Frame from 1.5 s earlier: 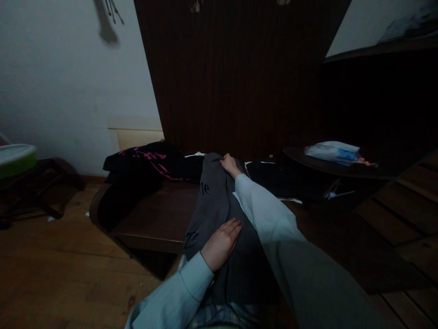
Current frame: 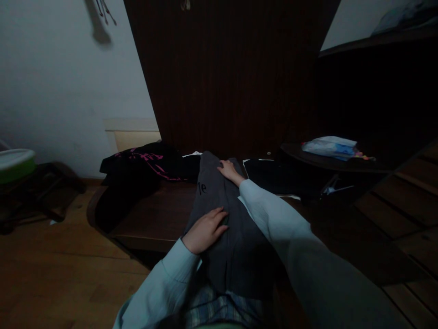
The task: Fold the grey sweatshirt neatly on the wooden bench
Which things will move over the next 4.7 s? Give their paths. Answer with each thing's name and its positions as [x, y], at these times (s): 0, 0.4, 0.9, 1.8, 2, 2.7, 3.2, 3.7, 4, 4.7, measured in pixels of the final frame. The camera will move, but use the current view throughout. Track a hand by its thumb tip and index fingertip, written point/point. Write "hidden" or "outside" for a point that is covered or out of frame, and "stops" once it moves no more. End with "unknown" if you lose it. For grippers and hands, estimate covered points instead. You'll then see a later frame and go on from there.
left hand: [226, 225]/[228, 215] [198, 199]/[195, 202] [221, 221]/[222, 208] [235, 240]/[232, 217] [234, 239]/[232, 218] [238, 246]/[232, 218] [237, 245]/[231, 219] [221, 237]/[224, 224] [222, 230]/[221, 214] [219, 189]/[217, 180]
right hand: [218, 168]/[218, 163] [214, 179]/[216, 171] [214, 179]/[218, 171] [214, 162]/[215, 161] [224, 163]/[224, 162] [217, 168]/[222, 164] [214, 201]/[216, 189] [238, 220]/[230, 208] [235, 234]/[231, 214] [227, 191]/[226, 181]

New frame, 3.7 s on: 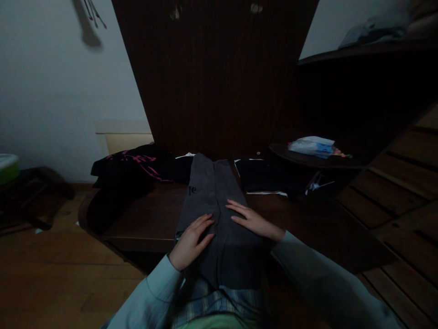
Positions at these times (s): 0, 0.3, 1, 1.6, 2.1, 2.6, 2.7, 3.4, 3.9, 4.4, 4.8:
grey sweatshirt with black lettering: [218, 219] [218, 219] [217, 216] [216, 214] [216, 214] [217, 209] stops
left hand: [212, 234]/[216, 222] [214, 228]/[214, 213] [211, 190]/[210, 181] [210, 184]/[213, 176] [213, 190]/[214, 182] [213, 184]/[213, 177] stops
right hand: [229, 217]/[222, 207] [227, 231]/[223, 212] [219, 191]/[219, 182] [213, 195]/[218, 182] [213, 193]/[216, 181] [220, 205]/[219, 192] [235, 237]/[229, 214] [259, 256]/[245, 247] [261, 257]/[245, 245] [225, 252]/[217, 238] [211, 234]/[206, 229]

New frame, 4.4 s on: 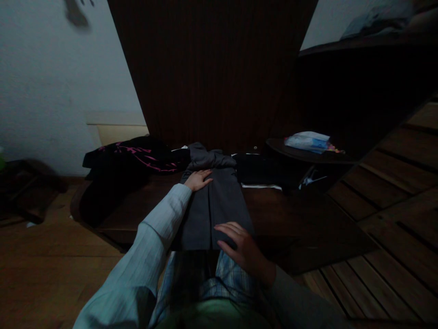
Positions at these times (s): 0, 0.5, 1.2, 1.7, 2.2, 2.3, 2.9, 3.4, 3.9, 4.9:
grey sweatshirt with black lettering: [213, 201] [213, 201] [212, 202] [211, 203] [212, 205] [214, 212] [219, 204] [213, 196] [214, 196] [216, 203]
left hand: [212, 180]/[212, 173] [211, 178]/[212, 172] [205, 179]/[209, 173] [173, 249]/[181, 228] [174, 245]/[183, 230] [169, 257]/[182, 241] [181, 202]/[186, 197] [188, 183]/[188, 185] [173, 205]/[173, 208] [177, 238]/[173, 247]
right hand: [220, 243]/[213, 230] [207, 226]/[202, 222] [200, 250]/[203, 216] [248, 244]/[237, 230] [252, 246]/[242, 235] [261, 251]/[247, 242] [265, 201]/[261, 198] [239, 186]/[238, 181] [257, 204]/[257, 208] [258, 232]/[264, 241]

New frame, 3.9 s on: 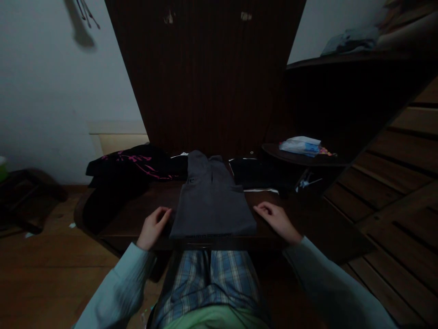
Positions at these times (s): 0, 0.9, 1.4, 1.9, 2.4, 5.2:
grey sweatshirt with black lettering: [212, 200] [214, 206] [214, 209] [213, 208] [214, 208] [210, 208]
left hand: [173, 210]/[172, 213] [177, 242]/[173, 251] [181, 241]/[177, 226] [182, 236]/[184, 225] [189, 199]/[190, 192] [180, 188]/[181, 179]
right hand: [253, 207]/[255, 211] [255, 235]/[262, 243] [256, 245]/[249, 251] [247, 231]/[245, 219] [248, 204]/[244, 197] [235, 189]/[235, 178]

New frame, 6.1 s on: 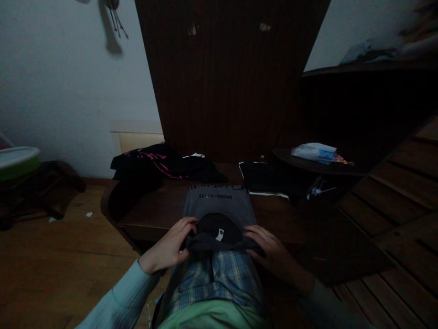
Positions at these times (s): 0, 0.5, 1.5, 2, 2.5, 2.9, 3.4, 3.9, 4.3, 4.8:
grey sweatshirt with black lettering: [220, 218] [218, 217] [220, 223] [221, 226] [206, 205] [200, 206] [202, 205] [214, 198] stops
left hand: [186, 248]/[197, 239] [178, 245]/[184, 240] [186, 206]/[183, 206] [196, 201]/[190, 195] [213, 243]/[214, 242] [166, 217]/[166, 215] [170, 210]/[169, 208] [188, 216]/[189, 214] [189, 211]/[190, 209] [187, 206]/[183, 215]
right hand: [250, 249]/[242, 237] [261, 244]/[249, 242] [251, 210]/[253, 207] [241, 213]/[239, 206] [181, 179]/[179, 180] [229, 194]/[228, 194] [231, 224]/[226, 219] [246, 212]/[245, 211] [242, 207]/[240, 209] [242, 205]/[241, 210]

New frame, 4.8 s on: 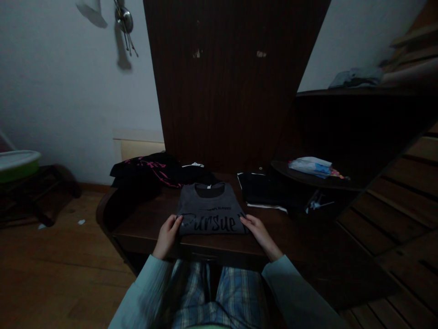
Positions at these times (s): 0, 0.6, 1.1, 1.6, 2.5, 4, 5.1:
left hand: [183, 217]/[179, 226] [182, 224]/[177, 227] [180, 229]/[180, 229] [173, 226]/[170, 229] [179, 228]/[180, 231] [177, 231]/[174, 233] [185, 213]/[174, 214]
right hand: [240, 218]/[239, 224] [242, 227]/[244, 229] [242, 227]/[243, 228] [245, 224]/[245, 224] [245, 228]/[247, 232] [245, 227]/[249, 234] [234, 210]/[236, 211]

